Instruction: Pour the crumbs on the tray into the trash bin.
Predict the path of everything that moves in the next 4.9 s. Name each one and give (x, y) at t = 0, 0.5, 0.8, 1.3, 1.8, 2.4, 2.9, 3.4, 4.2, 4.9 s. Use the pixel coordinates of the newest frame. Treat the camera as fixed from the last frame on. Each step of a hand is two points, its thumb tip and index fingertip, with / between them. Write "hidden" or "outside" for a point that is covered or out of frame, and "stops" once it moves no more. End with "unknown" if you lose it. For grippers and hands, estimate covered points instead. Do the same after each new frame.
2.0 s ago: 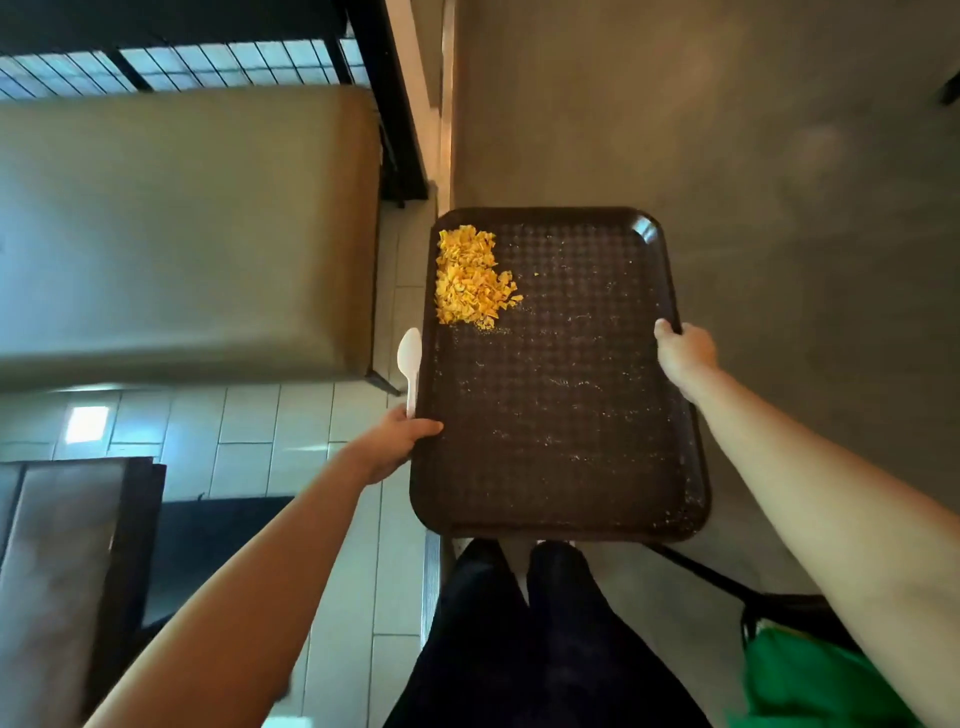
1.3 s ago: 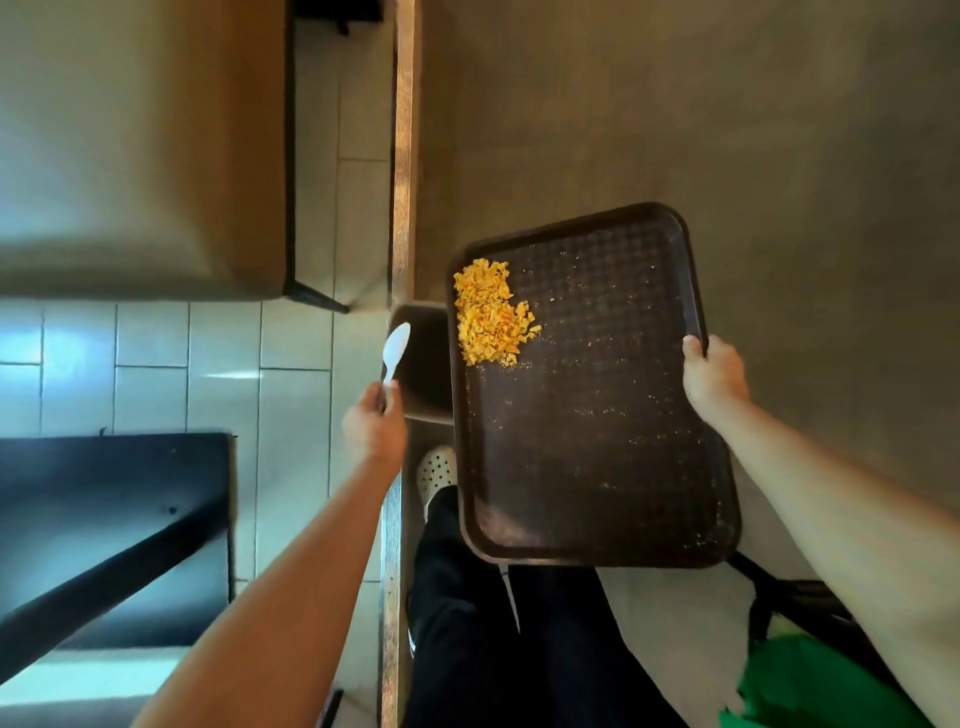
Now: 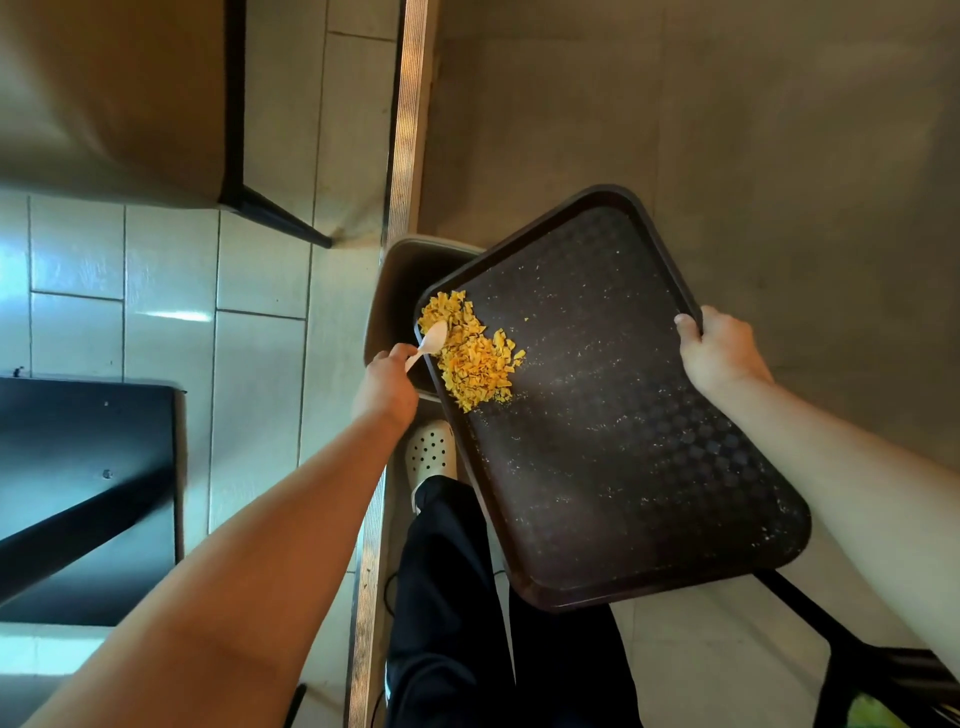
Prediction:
white plastic spoon: (426, 348) (417, 412) (451, 425) (472, 424) (471, 422) (410, 374) (423, 329) (441, 314) (427, 322) (441, 346)
left hand: (396, 379)/(410, 344) (425, 443)/(428, 439) (458, 464)/(458, 464) (456, 472)/(454, 466) (454, 468)/(454, 462) (412, 398)/(409, 389) (399, 363)/(412, 326) (408, 356)/(428, 309) (405, 364)/(416, 317) (412, 379)/(428, 344)
right hand: (685, 312)/(688, 335) (681, 317)/(688, 334) (679, 320)/(684, 339) (657, 297)/(661, 307) (633, 235)/(637, 216) (636, 238)/(646, 197) (639, 240)/(648, 196) (644, 242)/(656, 199) (655, 248)/(668, 204) (651, 250)/(663, 207)

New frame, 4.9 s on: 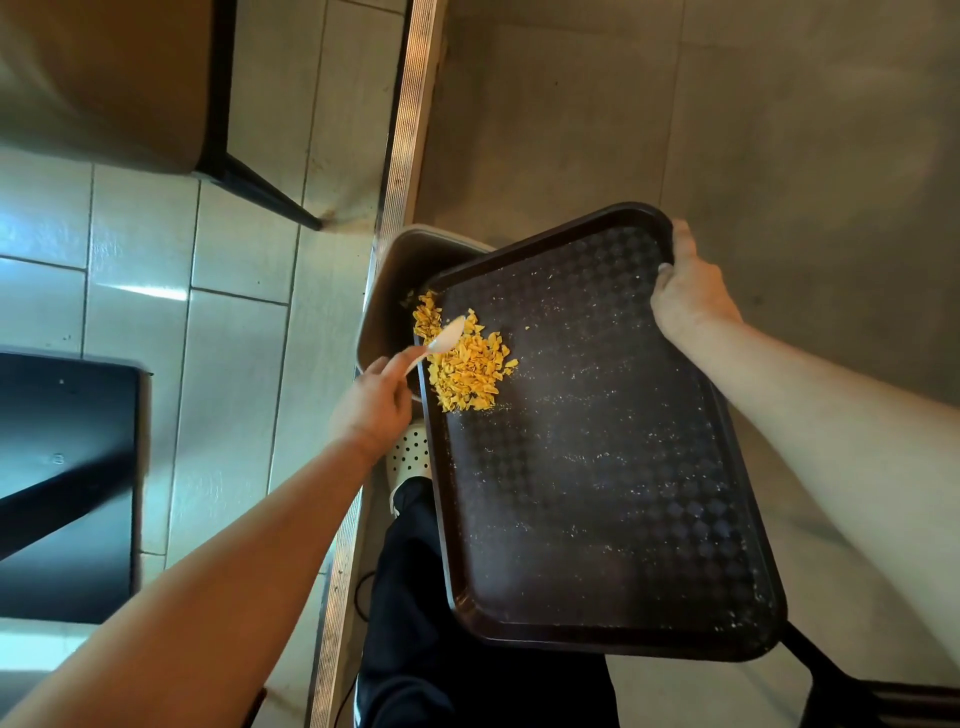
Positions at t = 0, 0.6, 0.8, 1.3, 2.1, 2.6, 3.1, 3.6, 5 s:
white plastic spoon: (435, 345) (425, 375) (422, 349) (405, 324) (448, 306) (434, 348) (442, 320) (427, 317) (451, 326)
left hand: (401, 378)/(420, 342) (389, 395)/(402, 369) (387, 374)/(400, 344) (382, 355)/(389, 322) (415, 337)/(428, 302) (400, 382)/(417, 346) (419, 362)/(423, 313) (409, 364)/(414, 315) (429, 363)/(437, 325)

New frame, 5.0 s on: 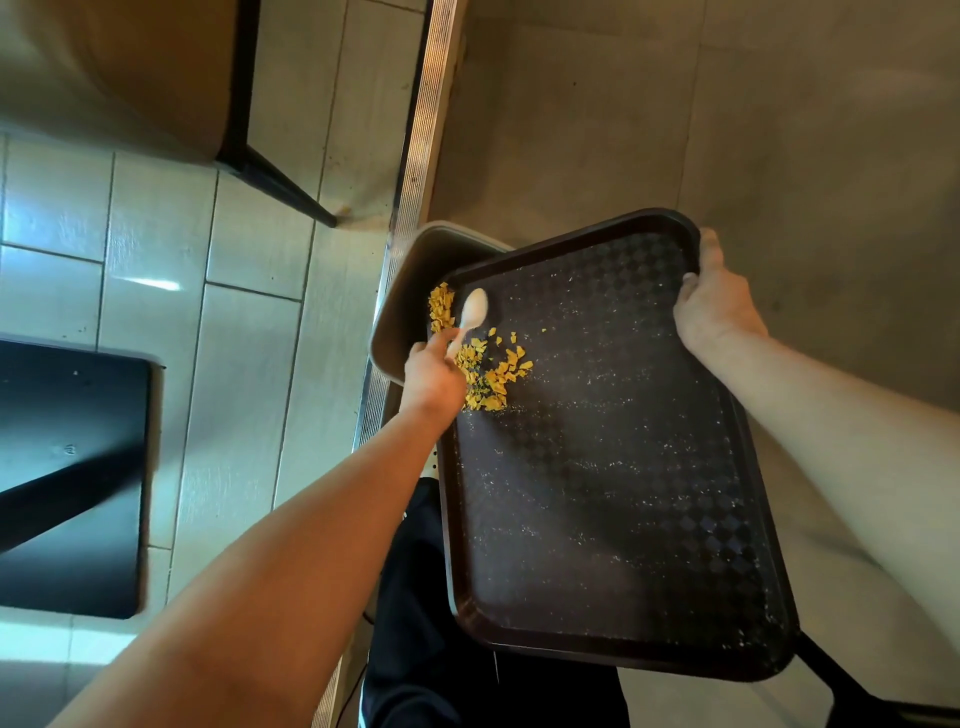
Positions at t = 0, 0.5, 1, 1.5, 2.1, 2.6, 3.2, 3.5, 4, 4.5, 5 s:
white plastic spoon: (466, 324) (541, 303) (440, 339) (470, 324) (479, 354) (432, 345) (447, 315) (437, 318) (430, 339) (434, 347) (432, 348)
pile of yellow crumbs: (482, 363) (450, 346) (481, 371) (490, 373) (485, 374) (476, 376) stops
left hand: (443, 361)/(451, 323) (508, 335)/(526, 302) (418, 373)/(426, 340) (445, 363)/(451, 324) (455, 395)/(461, 356) (401, 392)/(415, 344) (422, 362)/(428, 314) (418, 360)/(423, 316) (403, 389)/(413, 341) (407, 401)/(420, 351) (405, 403)/(417, 353)

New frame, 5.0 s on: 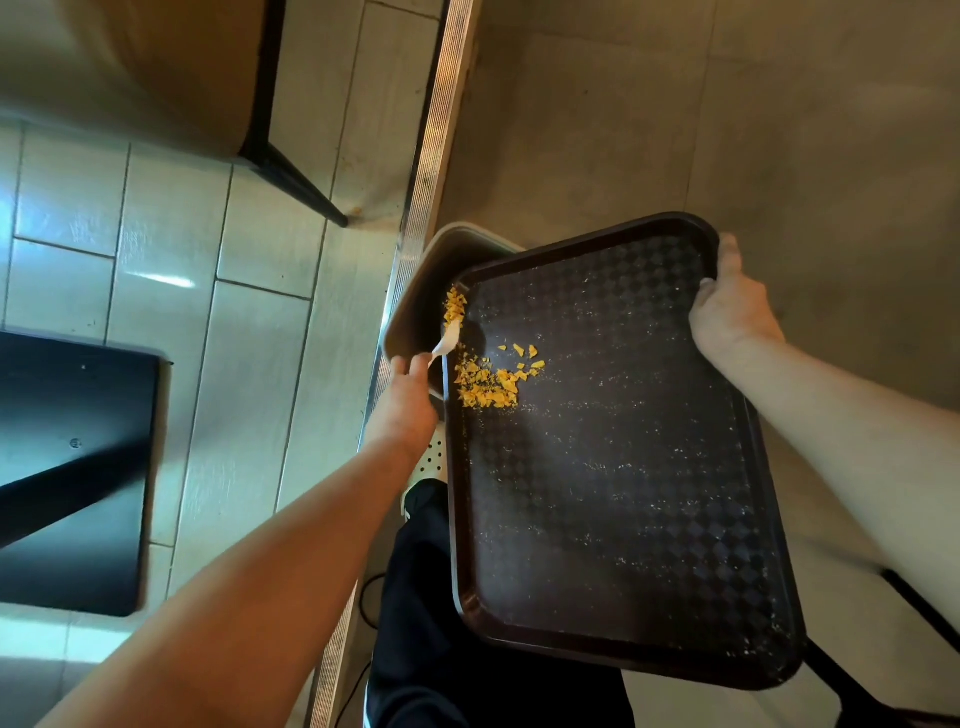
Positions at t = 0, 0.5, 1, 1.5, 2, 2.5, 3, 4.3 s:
white plastic spoon: (442, 347) (443, 328) (438, 315) (454, 307) (451, 325) (449, 320) (448, 337) (452, 328)
left hand: (415, 400)/(427, 351) (420, 377)/(426, 330) (418, 363)/(423, 318) (432, 353)/(436, 309) (432, 371)/(436, 329) (432, 365)/(436, 324) (424, 389)/(429, 341) (433, 380)/(435, 338)
right hand: (709, 277)/(732, 229) (711, 278)/(733, 228) (716, 279)/(738, 232) (718, 282)/(739, 235) (718, 282)/(739, 235) (720, 283)/(741, 236) (722, 288)/(746, 240) (726, 288)/(750, 237)

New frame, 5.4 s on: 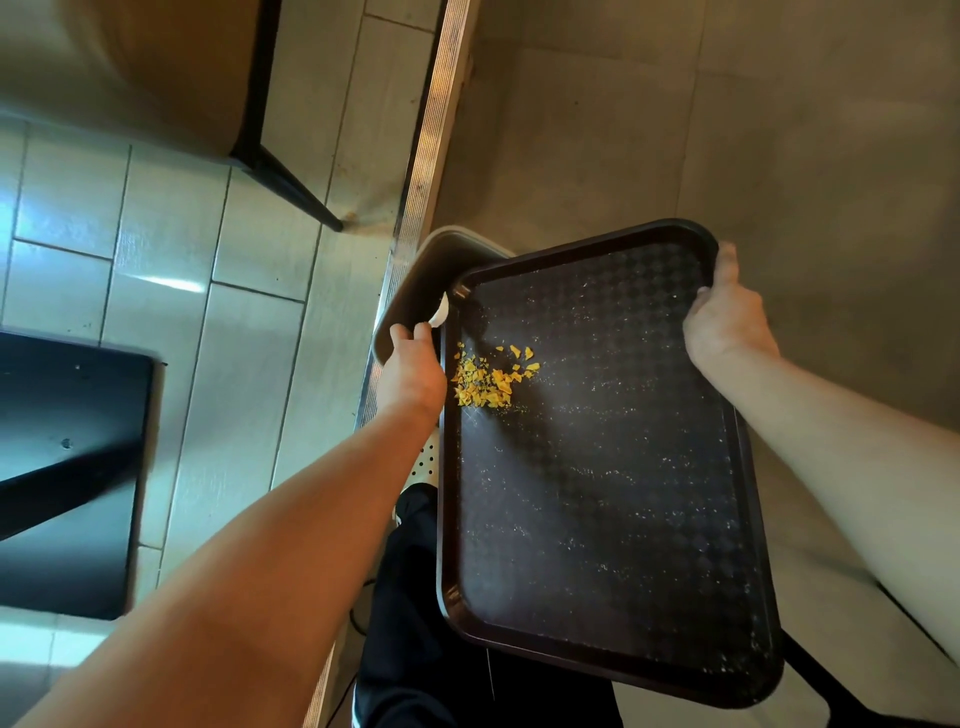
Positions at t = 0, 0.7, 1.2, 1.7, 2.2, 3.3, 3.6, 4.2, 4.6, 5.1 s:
dark brown plastic tray: (603, 449) (602, 452) (601, 453) (593, 449) (582, 450) (595, 453) (603, 450) stops
white plastic spoon: (435, 318) (478, 359) (445, 376) (471, 394) (465, 406) (443, 387) (448, 402) (451, 427) (449, 436) (449, 393)
pile of yellow crumbs: (486, 381) (489, 384) (479, 386) (466, 372) (464, 354) (467, 349) (471, 348) (469, 334) stops
left hand: (428, 367)/(424, 327) (452, 405)/(468, 364) (439, 419)/(437, 379) (451, 442)/(455, 400) (450, 461)/(453, 414) (407, 435)/(425, 393) (407, 443)/(428, 403) (420, 458)/(431, 420) (426, 491)/(433, 446) (423, 411)/(430, 397)
right hand: (708, 287)/(733, 237) (710, 289)/(735, 238) (711, 292)/(738, 242) (714, 302)/(740, 246) (717, 314)/(748, 248) (726, 308)/(751, 251) (729, 300)/(754, 243) stops

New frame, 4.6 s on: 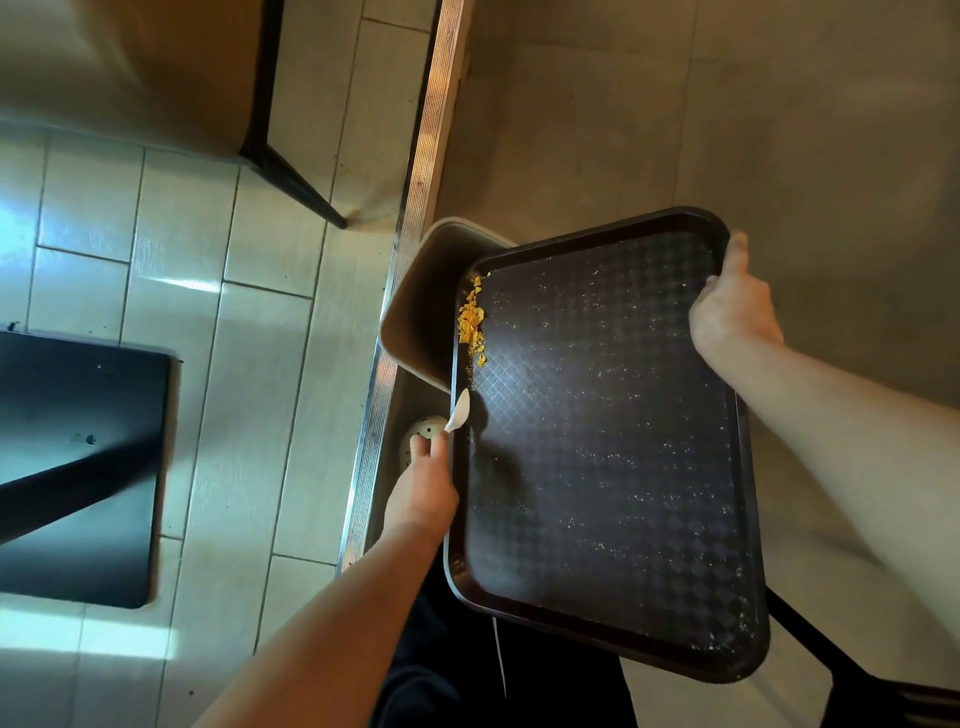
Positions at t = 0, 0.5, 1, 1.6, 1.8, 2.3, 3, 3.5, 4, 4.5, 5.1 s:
white plastic spoon: (454, 420) (453, 378) (452, 384) (465, 369) (450, 348) (460, 372) (468, 383) (478, 365) (458, 336) (472, 300) (471, 307)
pile of yellow crumbs: (473, 324) (472, 322) (476, 324) (478, 327) (476, 324) (475, 323) (476, 318) (475, 316) (465, 305) (471, 321) (468, 320)
left hand: (433, 474)/(439, 430) (428, 396)/(435, 383) (439, 355)/(442, 353) (453, 339)/(460, 335) (429, 335)/(440, 324) (443, 346)/(459, 334) (440, 390)/(447, 387) (449, 400)/(458, 375) (448, 380)/(448, 334) (466, 340)/(461, 301) (458, 347)/(459, 310)
right hand: (718, 280)/(744, 226) (720, 277)/(746, 222) (724, 277)/(749, 220) (723, 284)/(748, 228) (722, 281)/(746, 225) (719, 270)/(742, 217) (717, 268)/(740, 213) (717, 270)/(742, 215) (714, 273)/(740, 222) (714, 268)/(734, 215) (712, 261)/(730, 208)

